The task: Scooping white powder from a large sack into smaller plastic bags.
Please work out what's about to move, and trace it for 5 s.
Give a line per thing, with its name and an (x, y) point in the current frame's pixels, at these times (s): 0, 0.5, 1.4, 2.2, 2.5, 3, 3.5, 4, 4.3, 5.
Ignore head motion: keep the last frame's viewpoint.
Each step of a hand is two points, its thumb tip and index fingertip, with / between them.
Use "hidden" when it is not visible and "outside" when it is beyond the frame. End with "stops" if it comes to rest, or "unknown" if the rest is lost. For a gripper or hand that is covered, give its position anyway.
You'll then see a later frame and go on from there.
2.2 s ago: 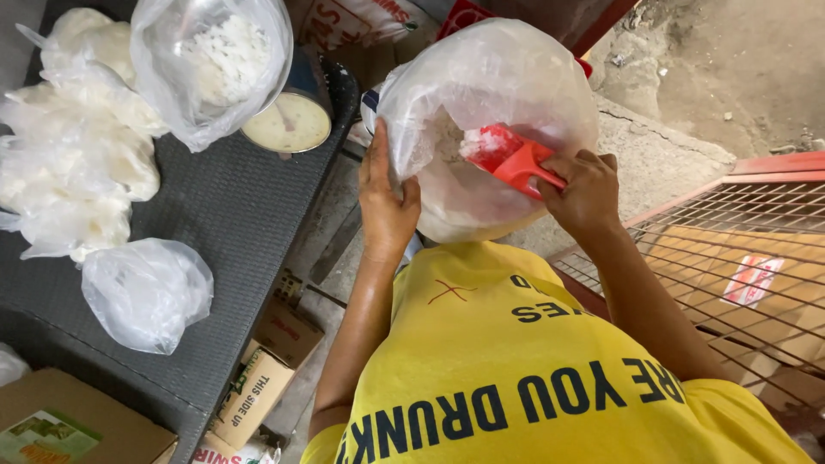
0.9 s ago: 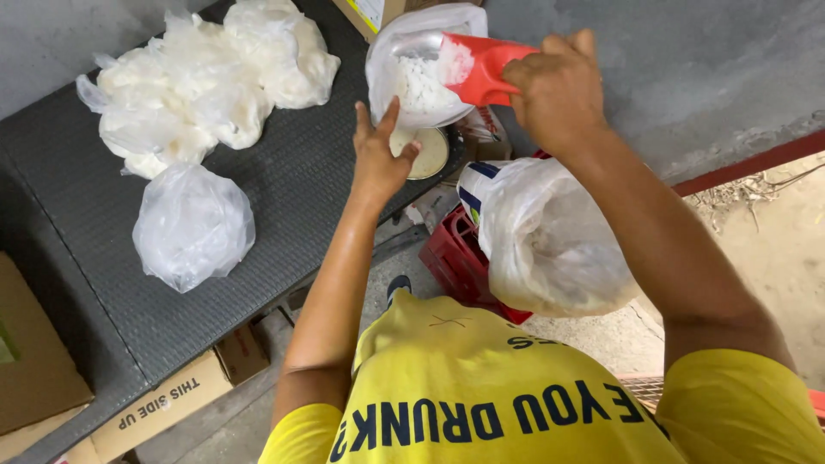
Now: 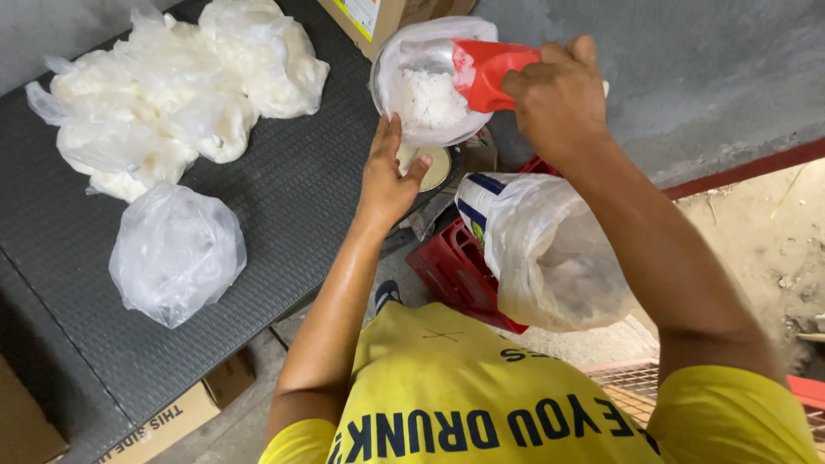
red plastic scoop: (500, 75) (537, 92) (614, 314) (583, 313) (596, 317) (588, 309) (583, 310) (576, 305) (599, 328) (603, 319)
large white plastic-lined sack: (554, 250) (554, 250) (582, 280) (595, 289) (583, 285) (577, 291) (573, 292) (572, 293) (568, 296) (557, 283)
left hand: (427, 157)/(396, 113) (430, 156)/(386, 105) (542, 286)/(569, 231) (618, 288)/(615, 234) (612, 276)/(596, 235) (599, 286)/(604, 243) (593, 291)/(602, 251) (597, 298)/(610, 255) (599, 299)/(609, 256) (582, 280)/(587, 240)
right hand: (524, 95)/(521, 98) (576, 125)/(578, 114) (620, 335)/(629, 320) (596, 337)/(595, 322) (610, 338)/(606, 330) (589, 333)/(599, 320) (572, 337)/(591, 320) (571, 332)/(586, 317) (612, 346)/(610, 336) (615, 339)/(620, 327)

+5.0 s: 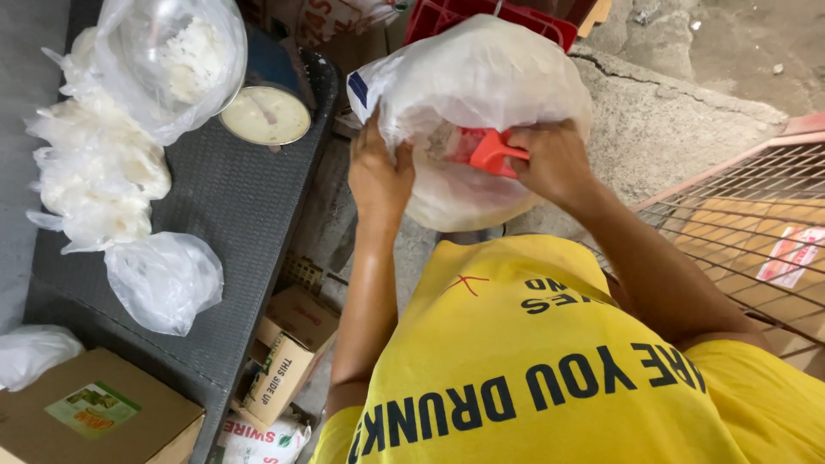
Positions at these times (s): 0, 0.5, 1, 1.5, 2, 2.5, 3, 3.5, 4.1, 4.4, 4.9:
red plastic scoop: (490, 151) (486, 128) (229, 48) (77, 56) (74, 49) (134, 84) (460, 129) (471, 148) (459, 140) (463, 143) (454, 132)
large white plastic-lined sack: (477, 121) (471, 110) (466, 100) (466, 100) (466, 100) (466, 100) (466, 100) (461, 89) (463, 109) (467, 110) (475, 106)
left hand: (408, 143)/(375, 102) (387, 154)/(350, 110) (256, 148)/(188, 129) (172, 143)/(126, 128) (158, 149)/(123, 130) (152, 165)/(108, 150) (279, 154)/(205, 136) (403, 148)/(403, 113) (390, 161)/(399, 113) (400, 160)/(408, 112) (402, 159)/(409, 110)
right hand: (512, 163)/(512, 146) (535, 134)/(539, 119) (277, 56)/(283, 22) (110, 58)/(111, 54) (106, 56)/(113, 51) (178, 81)/(175, 64) (499, 161)/(507, 145) (481, 180)/(479, 139) (475, 164)/(461, 136) (465, 172)/(471, 144) (462, 148)/(468, 133)

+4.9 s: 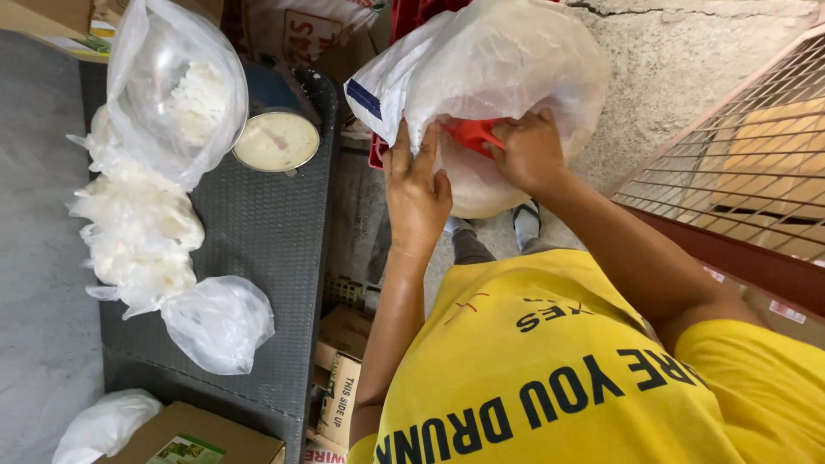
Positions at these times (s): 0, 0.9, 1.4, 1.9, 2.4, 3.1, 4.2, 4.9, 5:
red plastic scoop: (478, 134) (537, 182) (398, 239) (106, 250) (12, 278) (51, 241) (524, 236) (499, 188) (498, 179)
large white plastic-lined sack: (490, 103) (464, 100) (439, 138) (439, 138) (439, 138) (439, 138) (485, 113) (481, 90) (477, 93)
left hand: (435, 174)/(434, 124) (426, 167)/(417, 126) (336, 207)/(297, 186) (216, 260)/(161, 257) (204, 246)/(160, 237) (196, 250)/(151, 237) (479, 223)/(456, 195) (476, 208)/(454, 173) (472, 205)/(451, 170)
right hand: (490, 149)/(493, 132) (558, 198)/(571, 187) (484, 198)/(498, 184) (204, 166)/(193, 148) (94, 198)/(100, 194) (131, 155)/(131, 161) (587, 199)/(590, 185) (525, 195)/(522, 146) (518, 210)/(512, 164)

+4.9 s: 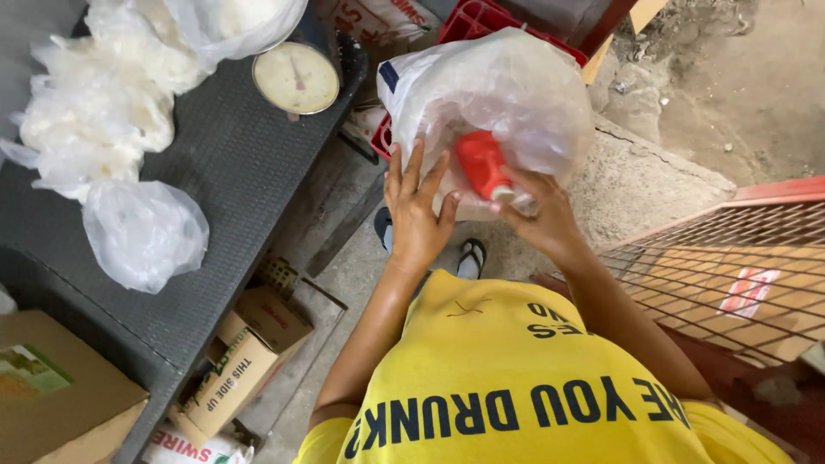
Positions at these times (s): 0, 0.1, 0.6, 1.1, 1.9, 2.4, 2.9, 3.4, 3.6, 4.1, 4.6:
red plastic scoop: (485, 165) (488, 154) (488, 154) (488, 154) (488, 154) (456, 148) (490, 123) (478, 112) (478, 121) (466, 121) (464, 121)
large white plastic-lined sack: (490, 119) (485, 120) (467, 128) (474, 112) (498, 114) (499, 118) (499, 103) (494, 106) (499, 110) (511, 110) (509, 113)
left hand: (454, 197)/(448, 156) (452, 194)/(446, 153) (441, 180)/(428, 136) (431, 170)/(409, 130) (443, 175)/(422, 126) (442, 180)/(425, 132) (395, 154)/(403, 96) (397, 159)/(397, 104) (406, 157)/(404, 104) (421, 165)/(425, 111) (420, 160)/(422, 107)
right hand: (498, 208)/(509, 165) (488, 218)/(497, 176) (527, 140)/(595, 73) (557, 69)/(576, 50) (631, 78)/(643, 56) (467, 171)/(467, 142) (504, 129)/(509, 119) (500, 103)/(497, 104) (501, 122)/(500, 123) (494, 130)/(489, 127) (493, 129)/(485, 129)

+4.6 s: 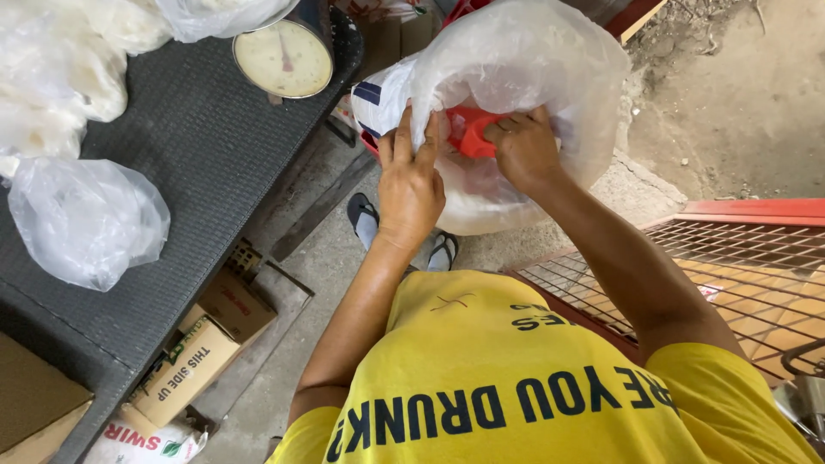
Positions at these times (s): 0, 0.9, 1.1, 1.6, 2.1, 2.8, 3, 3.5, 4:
red plastic scoop: (473, 131) (516, 167) (533, 191) (559, 206) (356, 127) outside outside outside outside
large white plastic-lined sack: (509, 116) (505, 117) (503, 109) (487, 105) (458, 119) stops
left hand: (421, 168)/(432, 113) (439, 182)/(449, 122) (417, 169)/(444, 110) (420, 163)/(430, 104) (313, 171)/(282, 117) (107, 79)/(58, 40) (88, 76)/(50, 37) (85, 69)/(48, 28) (90, 71)/(54, 30)
right hand: (499, 140)/(490, 139) (537, 190)/(544, 182) (553, 211)/(566, 203) (573, 224)/(586, 220) (473, 139)/(492, 136) outside outside outside outside

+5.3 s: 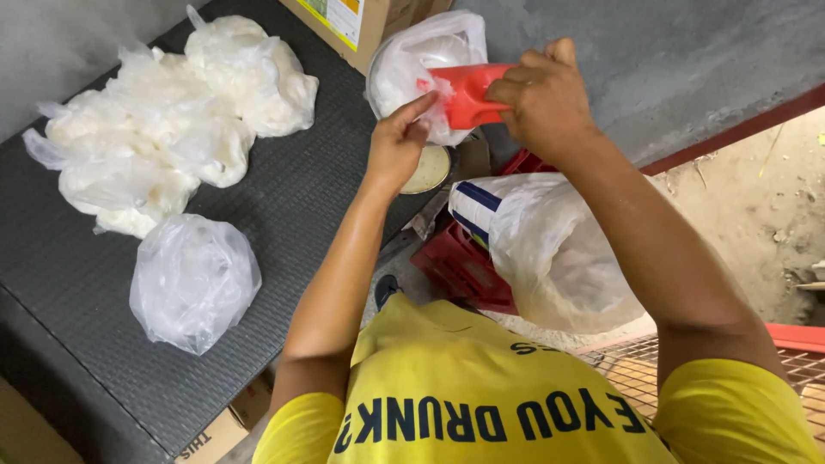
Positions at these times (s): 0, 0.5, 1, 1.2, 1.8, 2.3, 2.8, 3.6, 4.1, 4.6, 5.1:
red plastic scoop: (469, 95) (471, 96) (471, 100) (470, 102) (472, 86) (470, 91) (510, 60) (809, 305) (706, 352) (647, 332) (608, 282)
large white plastic-lined sack: (562, 250) (562, 250) (562, 250) (562, 250) (562, 250) (562, 250) (562, 250) (616, 264) (690, 300) (685, 294) (675, 285)
small open clear plastic bag of powder: (425, 72) (430, 64) (433, 83) (438, 75) (439, 76) (439, 80) (435, 86) stops
left hand: (427, 125)/(430, 93) (414, 112)/(421, 82) (415, 123)/(428, 98) (435, 122)/(450, 108) (419, 111)/(433, 89) (426, 117)/(432, 91) (392, 117)/(358, 76) (633, 328)/(648, 287) (604, 333)/(616, 303) (612, 307)/(644, 278) (580, 279)/(606, 250)
right hand: (507, 104)/(500, 105) (507, 107)/(501, 102) (507, 111)/(500, 107) (498, 112)/(490, 111) (513, 95)/(504, 90) (510, 105)/(500, 95) (547, 104)/(543, 92) outside (735, 380)/(748, 369) (660, 354)/(676, 329) (628, 299)/(622, 278)

